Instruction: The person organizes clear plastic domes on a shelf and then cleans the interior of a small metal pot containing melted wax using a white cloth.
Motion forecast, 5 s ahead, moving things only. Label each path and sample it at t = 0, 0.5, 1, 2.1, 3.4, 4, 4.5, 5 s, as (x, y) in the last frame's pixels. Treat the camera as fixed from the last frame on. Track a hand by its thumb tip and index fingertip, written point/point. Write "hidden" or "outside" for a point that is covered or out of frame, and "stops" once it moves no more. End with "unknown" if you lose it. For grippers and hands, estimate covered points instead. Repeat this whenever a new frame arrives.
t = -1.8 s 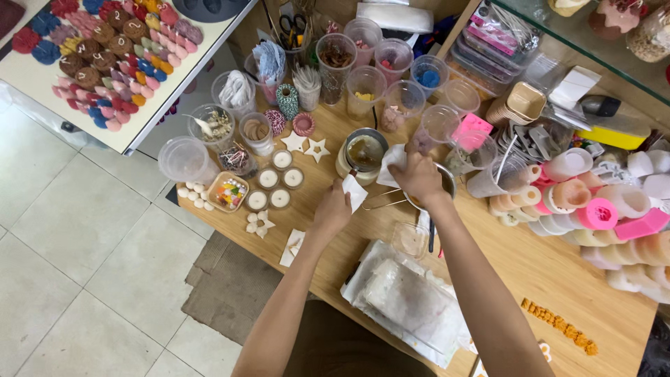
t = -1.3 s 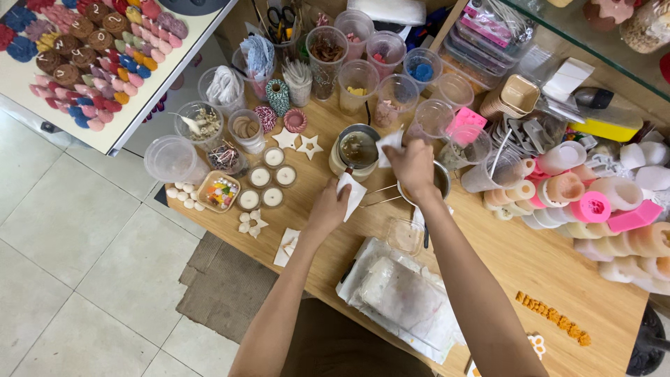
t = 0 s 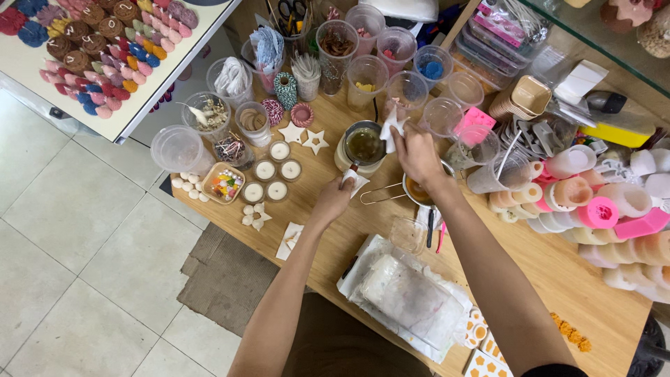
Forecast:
crumpled white tissue: (392, 129) (386, 135) (388, 121) (382, 127) (391, 124) (373, 137) (391, 125) (387, 114)
right hand: (391, 131)/(402, 138) (386, 136)/(394, 141) (389, 128)/(394, 123) (390, 138)/(393, 127) (392, 131)/(398, 132) (371, 138)/(380, 143) (390, 124)/(400, 135) (389, 122)/(391, 121)

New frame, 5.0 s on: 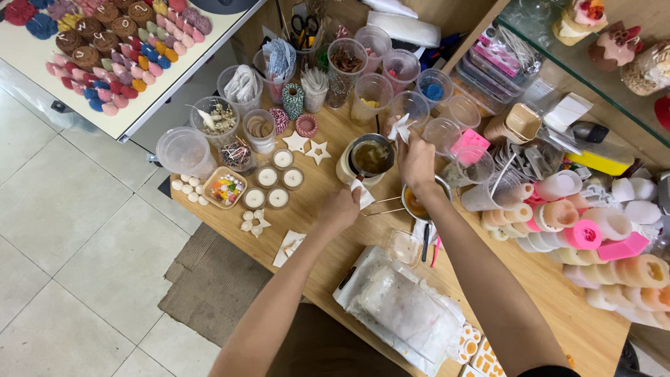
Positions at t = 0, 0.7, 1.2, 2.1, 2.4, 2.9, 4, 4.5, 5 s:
folded white tissue: (362, 194) (354, 190) (353, 190) (350, 186) (351, 187) (352, 188) stops
crumpled white tissue: (399, 129) (371, 129) (368, 155) (375, 125) (393, 122) (390, 133) (382, 129) (390, 132) (395, 134)
left hand: (358, 187)/(351, 197) (354, 185)/(341, 198) (354, 184)/(341, 194) (350, 181)/(338, 188) (351, 182)/(339, 189) (352, 182)/(341, 189) stops
right hand: (400, 136)/(402, 136) (377, 141)/(374, 132) (371, 165)/(374, 152) (379, 135)/(385, 131) (395, 131)/(402, 129) (392, 142)/(400, 144) (390, 138)/(393, 131) (393, 142)/(405, 142) (399, 143)/(409, 144)

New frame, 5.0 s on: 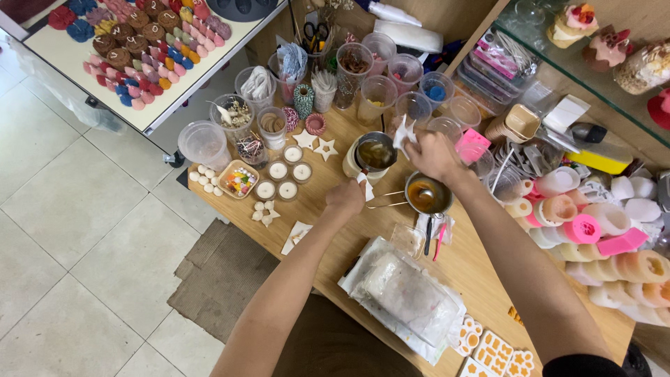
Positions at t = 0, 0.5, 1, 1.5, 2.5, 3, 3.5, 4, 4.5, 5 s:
folded white tissue: (365, 186) (365, 186) (365, 187) (363, 188) (354, 186) (354, 184) (354, 186) (360, 173) (358, 186) (356, 189)
crumpled white tissue: (403, 134) (402, 129) (398, 135) (384, 140) (410, 138) (409, 141) (410, 142) (411, 144) (414, 136) (415, 136)
left hand: (363, 182)/(354, 190) (363, 182)/(354, 191) (363, 183)/(354, 193) (362, 183)/(351, 193) (357, 175)/(345, 176) (360, 180)/(345, 179) (357, 186)/(355, 171) (350, 182)/(350, 170) (356, 182)/(353, 177) (362, 178)/(357, 183)
right hand: (407, 142)/(416, 144) (407, 144)/(415, 145) (399, 140)/(409, 141) (387, 143)/(394, 145) (410, 140)/(415, 153) (409, 143)/(414, 152) (411, 144)/(418, 154) (411, 145)/(420, 155) (413, 141)/(419, 152) (415, 139)/(420, 148)

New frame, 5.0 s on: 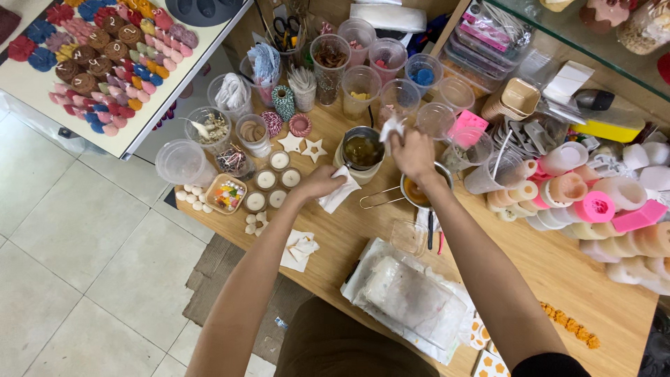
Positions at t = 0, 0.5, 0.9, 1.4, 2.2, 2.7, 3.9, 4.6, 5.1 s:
folded white tissue: (339, 191) (338, 185) (340, 173) (342, 172) (342, 171) (344, 172) (344, 170) hidden hidden
crumpled white tissue: (392, 129) (380, 135) (392, 126) (390, 126) (362, 116) (361, 135) (369, 116) (370, 131) (370, 128)
left hand: (343, 178)/(340, 183) (352, 190)/(352, 186) (341, 171)/(341, 184) (338, 162)/(335, 183) stops
right hand: (392, 132)/(399, 140) (383, 135)/(392, 142) (390, 132)/(398, 143) (387, 132)/(397, 143) (365, 124)/(369, 123) (367, 140)/(370, 135) (371, 126)/(378, 124) (374, 136)/(380, 129) (376, 138)/(383, 130)

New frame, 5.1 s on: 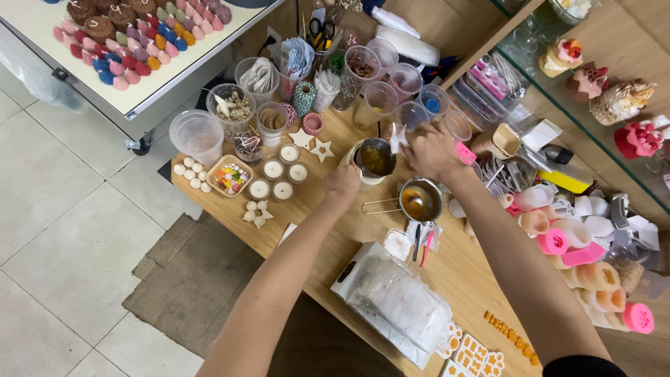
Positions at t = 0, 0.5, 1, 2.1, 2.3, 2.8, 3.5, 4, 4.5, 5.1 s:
folded white tissue: hidden hidden (357, 174) (355, 174) (354, 174) (352, 173) (349, 173) (346, 160) (344, 155) (343, 154)
crumpled white tissue: (398, 138) (396, 138) (397, 129) (396, 129) (391, 129) (395, 122) (382, 136) (375, 141) (391, 130) (383, 125)
left hand: (353, 162)/(351, 178) (352, 161)/(350, 177) (353, 164)/(347, 178) (352, 162)/(345, 180) (351, 162)/(344, 179) (351, 162)/(346, 177) (349, 161)/(338, 174) (348, 149)/(334, 159) (349, 142)/(333, 151) (349, 142)/(332, 151)
right hand: (403, 148)/(408, 143) (398, 145)/(406, 142) (397, 138)/(405, 140) (398, 137)/(402, 137) (394, 136)/(396, 134) (396, 132)/(401, 133) (388, 148)/(389, 143) (385, 150)/(381, 138) (392, 137)/(392, 136) (383, 132)/(385, 136)

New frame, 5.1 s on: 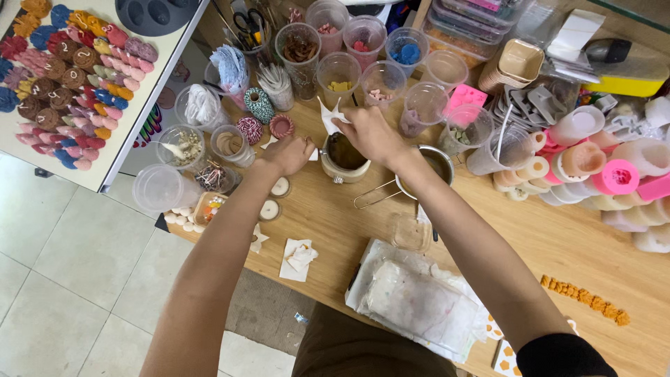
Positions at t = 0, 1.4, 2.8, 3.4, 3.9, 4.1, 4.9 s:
crumpled white tissue: (332, 116) (345, 135) (341, 118) (339, 117) (338, 128) (335, 133) (342, 119)
right hand: (334, 124)/(341, 126) (345, 138)/(355, 139) (342, 124)/(357, 125) (339, 124)/(359, 130) (338, 132)/(358, 135) (337, 137)/(349, 136) (344, 130)/(358, 135)

